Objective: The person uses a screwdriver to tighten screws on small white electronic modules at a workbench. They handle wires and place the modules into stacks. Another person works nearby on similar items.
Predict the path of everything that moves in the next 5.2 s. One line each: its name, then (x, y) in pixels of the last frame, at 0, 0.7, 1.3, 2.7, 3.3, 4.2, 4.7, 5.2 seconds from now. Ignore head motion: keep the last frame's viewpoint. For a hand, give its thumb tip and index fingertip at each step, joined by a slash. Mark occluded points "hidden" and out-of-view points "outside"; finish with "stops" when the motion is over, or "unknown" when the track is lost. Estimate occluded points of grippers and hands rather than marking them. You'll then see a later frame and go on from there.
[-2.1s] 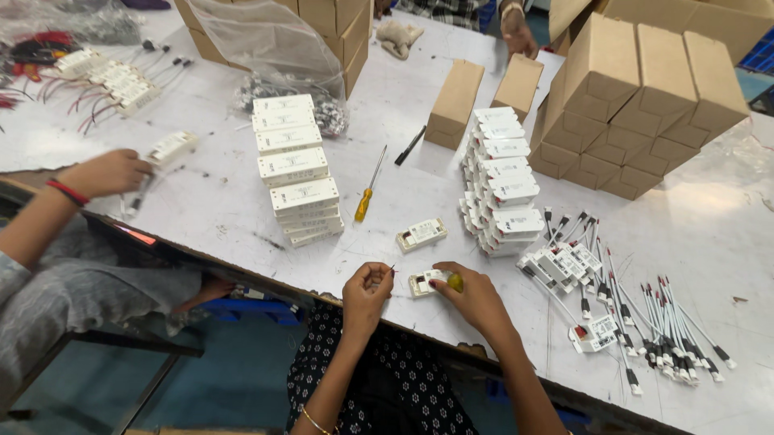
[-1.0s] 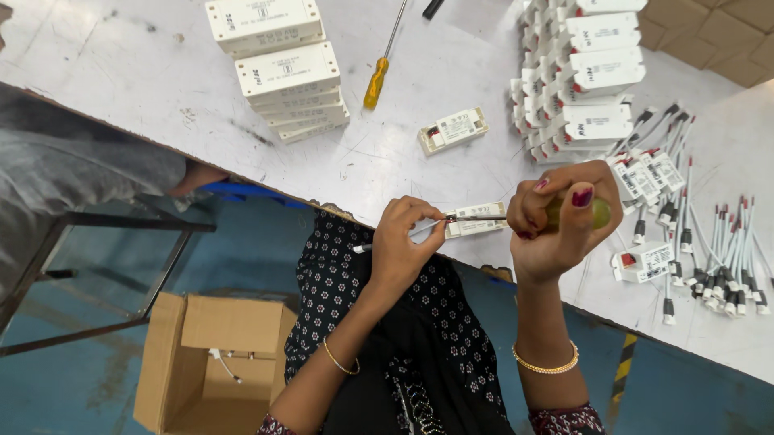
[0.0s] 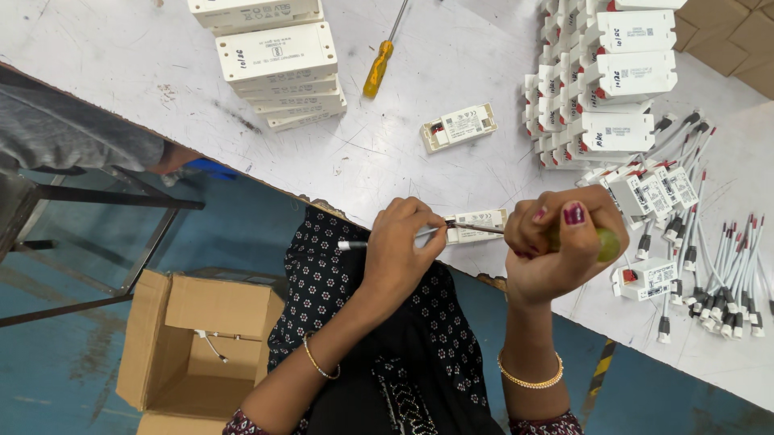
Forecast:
screwdriver with yellow-green handle: (550, 238) (558, 264) (546, 257) (579, 276) (548, 306) (538, 283) (530, 285) (537, 286)
short white wire with connector: (391, 238) (403, 260) hidden hidden (403, 295) (399, 304) (401, 304) (396, 295)
left hand: (442, 230)/(440, 229) (447, 237)/(442, 238) (454, 233)/(441, 244) (459, 245)/(451, 243) (447, 262)/(443, 256) (447, 267)/(444, 259) (448, 264)/(447, 258) (449, 271)/(448, 266)
right hand: (580, 207)/(553, 226) (577, 239)/(553, 253) (553, 225)/(534, 242) (606, 235)/(586, 254) (563, 270)/(544, 280) (554, 241)/(534, 260) (539, 239)/(525, 261) (546, 242)/(527, 263)

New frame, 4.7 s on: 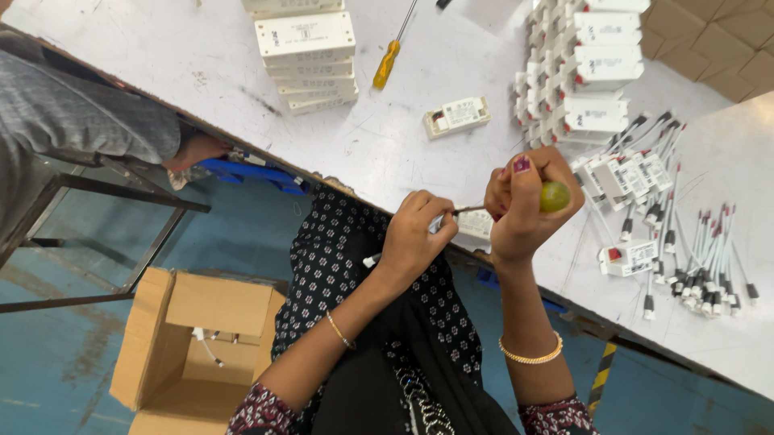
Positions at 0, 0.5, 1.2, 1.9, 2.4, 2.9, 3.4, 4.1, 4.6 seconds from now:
screwdriver with yellow-green handle: (520, 202) (525, 202) (529, 212) (546, 206) (566, 231) (495, 197) (470, 135) (496, 200) (496, 188)
small white electronic module: (474, 224) (474, 224) (474, 224) (474, 224) (482, 218) (178, 63) outside outside hidden
small white electronic module: (456, 117) (456, 117) (456, 117) (456, 117) (456, 117) (456, 117) (447, 118) (462, 184) (449, 188)
small white electronic module: outside outside outside outside outside outside outside outside (441, 96)
short white wire with connector: (409, 239) (404, 234) (398, 227) (411, 225) (404, 235) (146, 132) outside outside hidden
left hand: (449, 217)/(448, 211) (450, 224)/(449, 218) (444, 218)/(438, 216) (456, 213)/(448, 214) (449, 215)/(443, 214) (168, 71)/(161, 78) outside (313, 22)/outside (438, 86)/(439, 99)
right hand: (526, 159)/(515, 184) (531, 161)/(517, 185) (536, 172)/(521, 193) (557, 166)/(543, 189) (533, 212)/(528, 204) (470, 192)/(473, 176) (454, 142)/(459, 100) (470, 202)/(475, 172) (462, 184)/(491, 125)

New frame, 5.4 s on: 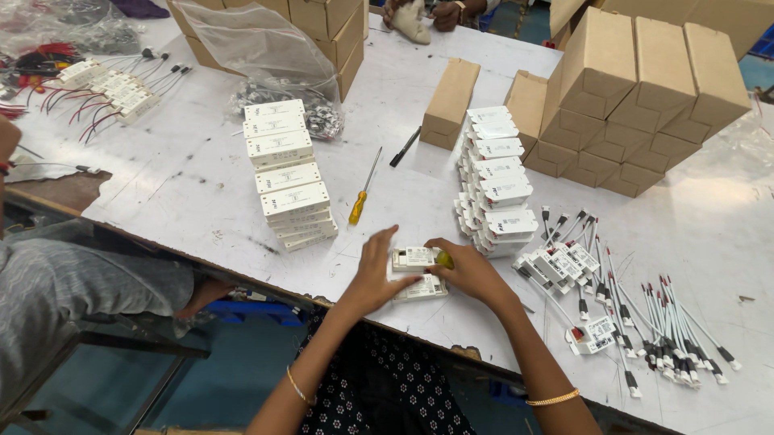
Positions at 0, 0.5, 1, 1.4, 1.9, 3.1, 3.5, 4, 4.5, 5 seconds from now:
screwdriver with yellow-green handle: (466, 272) (523, 282) (608, 299) (620, 299) (689, 318) (719, 292) outside (479, 267) (464, 288) (450, 326)
small white electronic module: (420, 286) (427, 297) (429, 297) (429, 298) (421, 302) (427, 298) (429, 297) stops
small white electronic module: (417, 257) (431, 276) (431, 275) (431, 276) (427, 280) (430, 276) stops
short white wire with connector: hidden hidden hidden hidden hidden (705, 309) outside (442, 250) (416, 264) (412, 300)
short white wire with connector: hidden hidden hidden hidden hidden (708, 310) outside (446, 246) (381, 225) (387, 223)
short white wire with connector: hidden hidden hidden hidden hidden (706, 314) outside (445, 248) (382, 221) (391, 224)
left hand: (422, 278)/(395, 227) (431, 315)/(421, 260) (434, 314)/(423, 260) (433, 315)/(422, 261) (426, 321)/(417, 264) (432, 314)/(420, 261) (434, 315)/(422, 260) (427, 264)/(440, 253) (382, 231)/(381, 229) (416, 305)/(426, 289)
right hand: (428, 272)/(426, 246) (493, 283)/(491, 269) (583, 296)/(608, 283) (595, 298)/(603, 294) (661, 312)/(669, 310) (691, 280)/(715, 290) outside (452, 238)/(448, 237) (447, 247)/(444, 256) (426, 293)/(425, 303)

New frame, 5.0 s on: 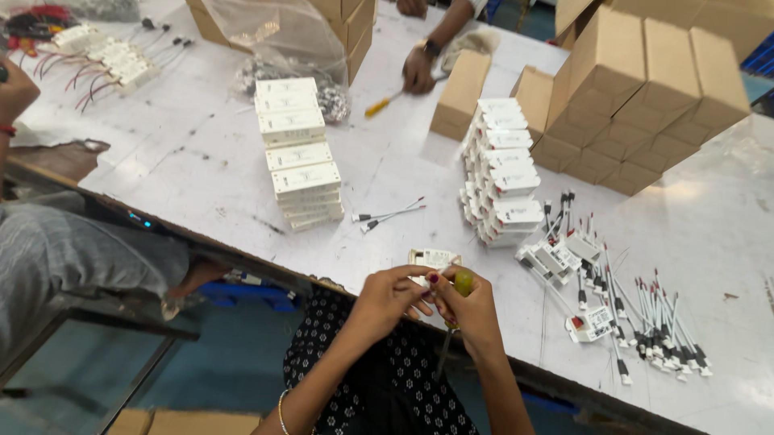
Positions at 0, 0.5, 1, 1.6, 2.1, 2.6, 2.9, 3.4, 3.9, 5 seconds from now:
screwdriver with yellow-green handle: (456, 309) (468, 315) (475, 302) (465, 311) (466, 278) (519, 271) (471, 235) (460, 232) (467, 234) (485, 272)
small white electronic module: (433, 278) (433, 278) (433, 278) (433, 278) (442, 267) (439, 279) (439, 279) (439, 279) (439, 279) (446, 309)
short white wire with connector: (420, 283) (431, 286) (436, 284) (438, 284) (385, 276) (383, 291) (382, 286) (376, 290) (374, 281) (386, 311)
left hand: (425, 287)/(434, 273) (419, 298)/(428, 291) (435, 283)/(441, 281) (444, 276)/(445, 276) (408, 263)/(405, 261) (414, 280)/(412, 275) (413, 276)/(410, 272) (412, 278)/(409, 274) (413, 277)/(409, 272) (423, 293)/(419, 291)
right hand: (434, 277)/(433, 287) (453, 278)/(446, 277) (453, 279)/(447, 278) (457, 276)/(454, 276) (442, 276)/(443, 251) (556, 237)/(542, 262) (497, 200)/(491, 229) (473, 197)/(476, 233) (476, 201)/(483, 239) (492, 237)/(487, 267)

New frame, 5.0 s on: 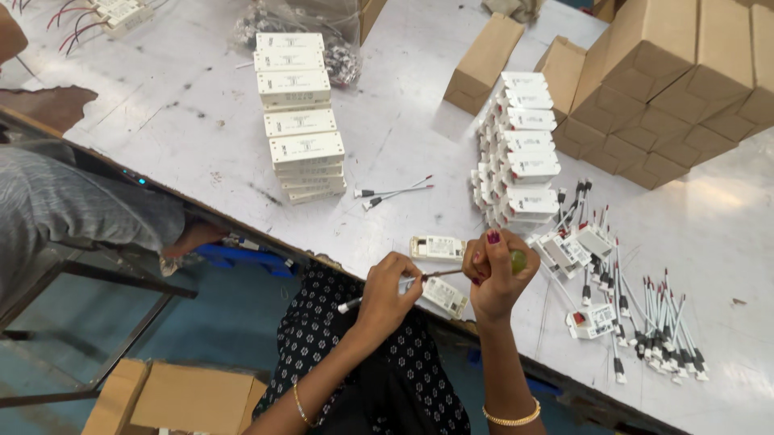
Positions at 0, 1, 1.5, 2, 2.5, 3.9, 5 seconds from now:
screwdriver with yellow-green handle: (486, 267) (475, 267) (474, 261) (456, 271) (465, 276) (469, 289) (496, 279)
short white wire with connector: (381, 294) (379, 293) (378, 289) (402, 300) (386, 308) (386, 318) hidden
left hand: (421, 279)/(416, 276) (419, 280)/(413, 279) (420, 283)/(415, 276) (421, 290)/(413, 285) (415, 293)/(412, 288) (416, 300)/(417, 289) (421, 282)/(415, 282)
right hand: (498, 232)/(489, 262) (508, 231)/(492, 267) (495, 219)/(492, 257) (460, 242)/(459, 277) (471, 247)/(465, 281) (474, 262)/(471, 296) (512, 246)/(505, 280)

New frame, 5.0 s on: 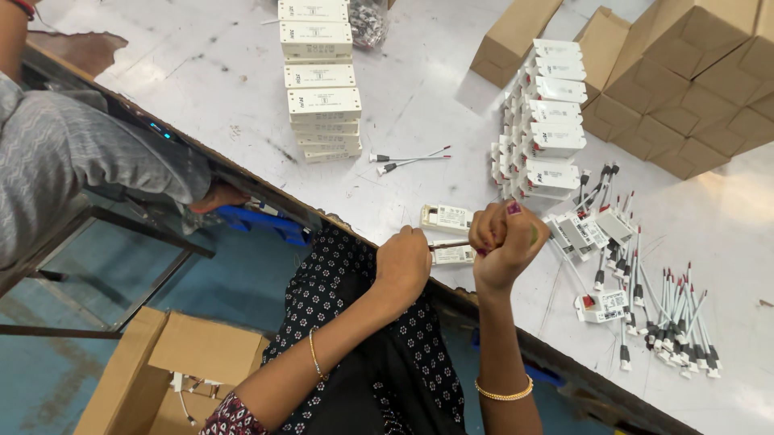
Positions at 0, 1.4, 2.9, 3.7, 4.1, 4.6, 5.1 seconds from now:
screwdriver with yellow-green handle: (496, 239) (484, 224) (436, 151) (513, 284) (495, 272) (449, 250) (421, 308)
short white wire with connector: hidden (397, 263) (116, 48) hidden hidden hidden hidden
short white wire with connector: (410, 158) (410, 158) (395, 153) (447, 275) (438, 267) (419, 235) (402, 261)
left hand: (424, 248)/(419, 247) (427, 239)/(423, 244) (170, 39)/(147, 22) (442, 278)/(447, 275) (434, 270)/(440, 262) (417, 238)/(417, 236) (404, 261)/(406, 257)
right hand: (515, 207)/(506, 242) (494, 189)/(497, 225) (428, 155)/(429, 145) (470, 274)/(473, 262) (462, 262)/(457, 262) (431, 237)/(428, 239) (422, 262)/(414, 267)

